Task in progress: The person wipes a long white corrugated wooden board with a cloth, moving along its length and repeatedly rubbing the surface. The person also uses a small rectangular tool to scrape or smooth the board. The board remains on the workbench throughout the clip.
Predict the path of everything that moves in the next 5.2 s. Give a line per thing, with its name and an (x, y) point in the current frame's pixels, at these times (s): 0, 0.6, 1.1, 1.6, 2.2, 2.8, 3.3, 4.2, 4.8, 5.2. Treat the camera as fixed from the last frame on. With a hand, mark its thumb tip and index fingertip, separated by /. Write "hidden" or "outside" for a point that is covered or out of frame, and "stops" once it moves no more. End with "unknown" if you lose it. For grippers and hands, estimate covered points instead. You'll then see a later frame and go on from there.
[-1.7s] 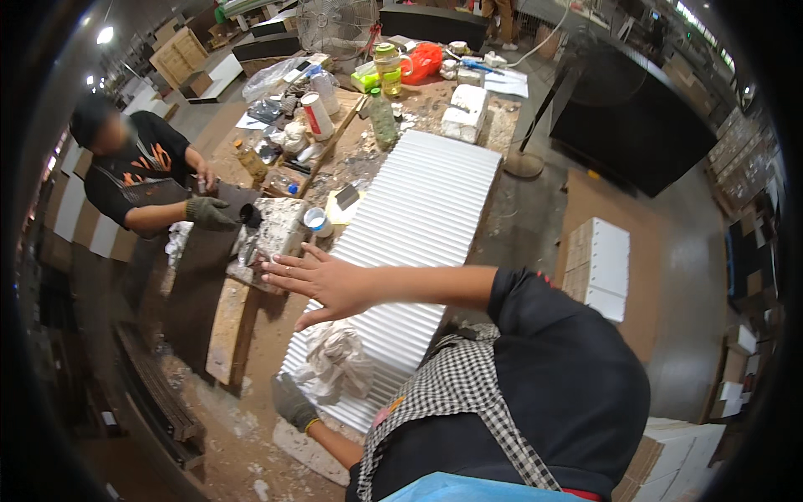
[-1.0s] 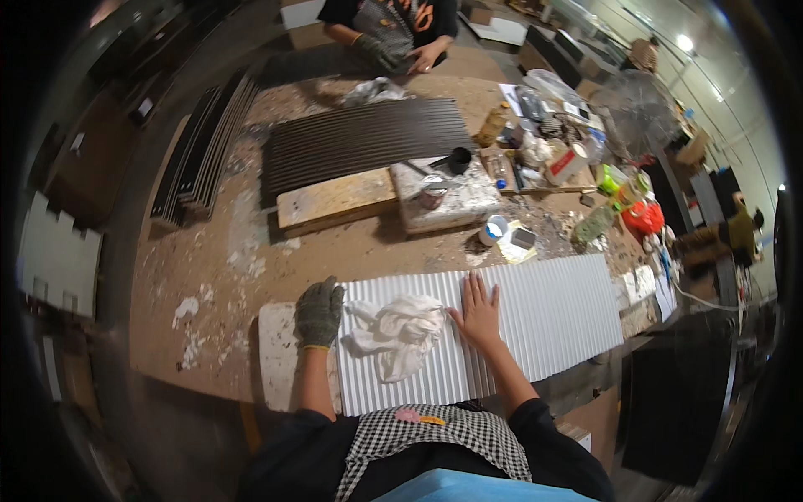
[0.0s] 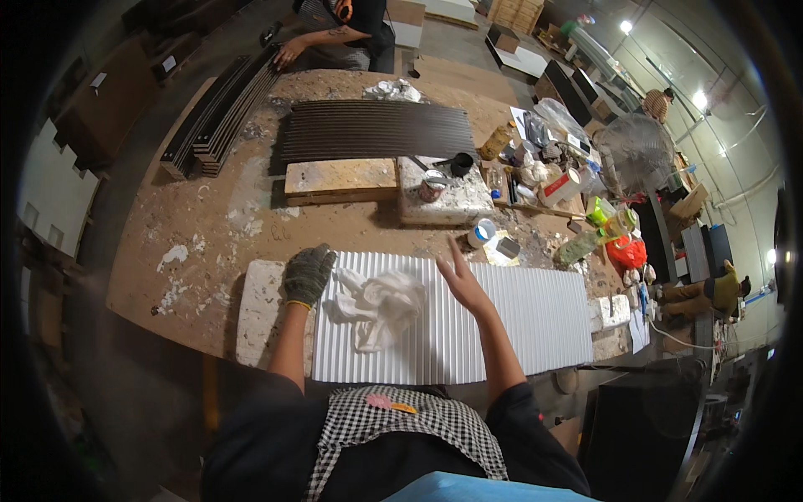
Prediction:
white cloth: (379, 307) (379, 307) (379, 307) (379, 307) (379, 307) (376, 298) (383, 291) (349, 232) (351, 370) (361, 285)
left hand: (331, 256)/(324, 248) (324, 255)/(321, 244) (322, 256)/(318, 246) (357, 277)/(352, 242) (296, 396)/(276, 299) (347, 404)/(307, 345) (314, 382)/(280, 365) (333, 361)/(336, 352) (309, 354)/(325, 347) (304, 357)/(327, 352)
right hand: (432, 262)/(443, 239) (474, 327)/(441, 176) (413, 320)/(402, 226) (331, 378)/(294, 302) (523, 420)/(507, 333) (379, 344)/(361, 304) (387, 296)/(382, 277) (349, 244)/(342, 225) (348, 366)/(340, 358) (352, 306)/(346, 289)

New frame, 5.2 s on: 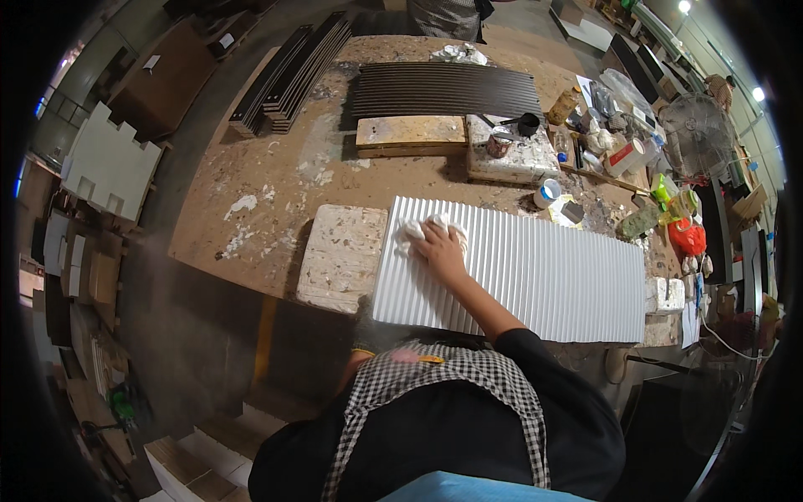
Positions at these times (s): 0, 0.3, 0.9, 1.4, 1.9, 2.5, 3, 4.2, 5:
white cloth: (427, 233) (411, 304) (436, 246) (449, 211) (447, 329) (522, 300) (521, 300) (528, 231) (530, 240)
left hand: (363, 302)/(386, 300) (366, 297)/(394, 295) (356, 303)/(380, 307) (355, 308)/(376, 313) (354, 317)/(370, 323) (479, 264)/(500, 280) (521, 216)/(516, 202) (502, 208)/(505, 208) (504, 207)/(492, 208)
right hand: (416, 253)/(411, 237) (412, 326)/(397, 313) (417, 263)/(411, 242) (431, 229)/(432, 214) (442, 332)/(442, 320) (511, 300)/(521, 287) (510, 300)/(522, 290) (520, 229)/(528, 228) (520, 240)/(529, 225)

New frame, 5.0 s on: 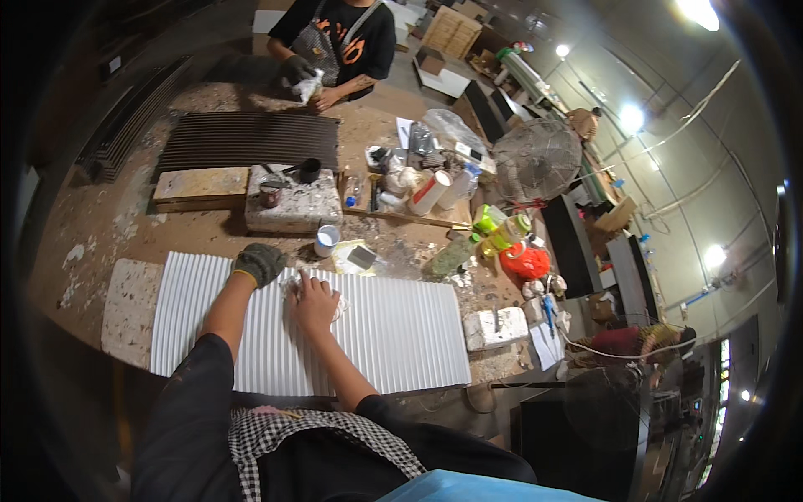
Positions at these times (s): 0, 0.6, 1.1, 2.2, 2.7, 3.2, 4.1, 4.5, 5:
white cloth: (309, 291) (311, 294) (313, 296) (315, 297) (314, 296) (315, 295) (317, 296) (316, 295) (325, 348)
left hand: (284, 259)/(275, 260) (288, 257)/(279, 259) (286, 262)/(287, 258) (293, 272)/(300, 266) (298, 270)/(285, 273) (291, 272)/(296, 267) (298, 273)/(293, 274) (295, 269)/(290, 271) (293, 254)/(283, 261)
right hand: (294, 292)/(303, 275) (293, 291)/(298, 287) (298, 292)/(302, 288) (298, 295)/(302, 290) (299, 296)/(302, 288) (303, 297)/(306, 286) (304, 299)/(307, 288) (300, 297)/(304, 290) (319, 338)/(323, 333)

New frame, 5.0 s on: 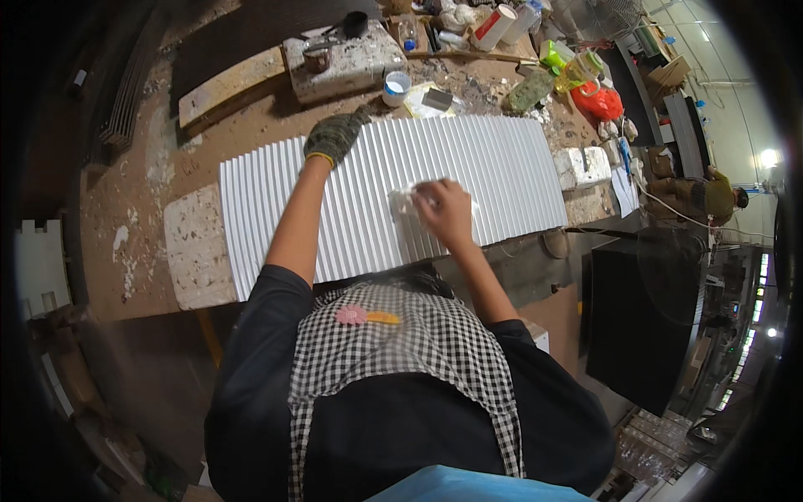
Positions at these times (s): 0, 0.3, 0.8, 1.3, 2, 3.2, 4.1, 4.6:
white cloth: (424, 203) (423, 177) (404, 180) (403, 105) (420, 177) (392, 200) (383, 114) (381, 211)
left hand: (361, 112)/(348, 125) (366, 114)/(351, 127) (346, 124)/(354, 106) (348, 124)/(356, 104) (369, 197)/(368, 152) (387, 242)/(332, 191) (389, 245)/(344, 190) (284, 253)/(299, 212)
right hand: (416, 194)/(419, 187) (407, 170)/(412, 164) (392, 178)/(397, 172) (396, 107)/(403, 106) (406, 179)/(413, 174) (377, 200)/(382, 193) (367, 117)/(373, 110) (379, 212)/(379, 200)

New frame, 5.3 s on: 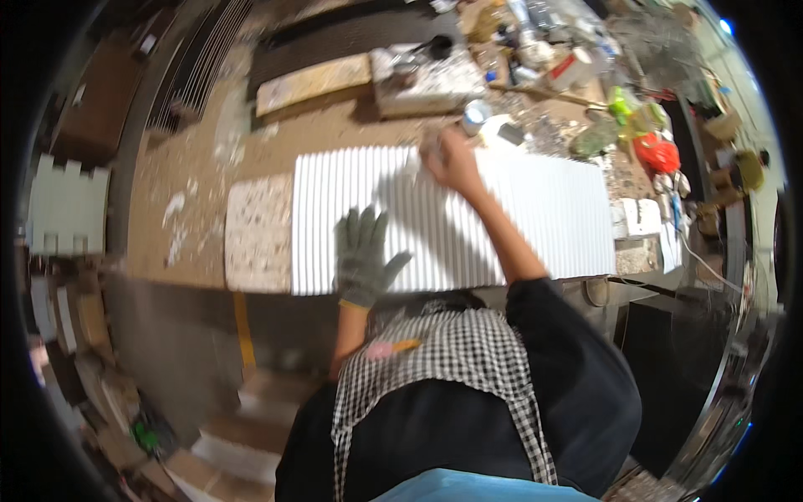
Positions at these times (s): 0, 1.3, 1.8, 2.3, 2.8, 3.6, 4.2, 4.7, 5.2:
white cloth: (435, 151) (464, 222) (462, 220) (531, 210) (527, 209) (530, 171) stops
left hand: (409, 256)/(379, 215) (445, 196)/(423, 163) (468, 156)/(448, 144) (464, 157)/(448, 148) (460, 159)/(446, 154) (459, 155)/(441, 149) (455, 155)/(438, 148) (462, 152)/(443, 150) (465, 153)/(446, 145)
right hand: (422, 150)/(431, 139) (471, 213)/(479, 212) (465, 215)/(477, 208) (537, 202)/(544, 198) (535, 200)/(541, 198) (539, 163)/(546, 163) stops

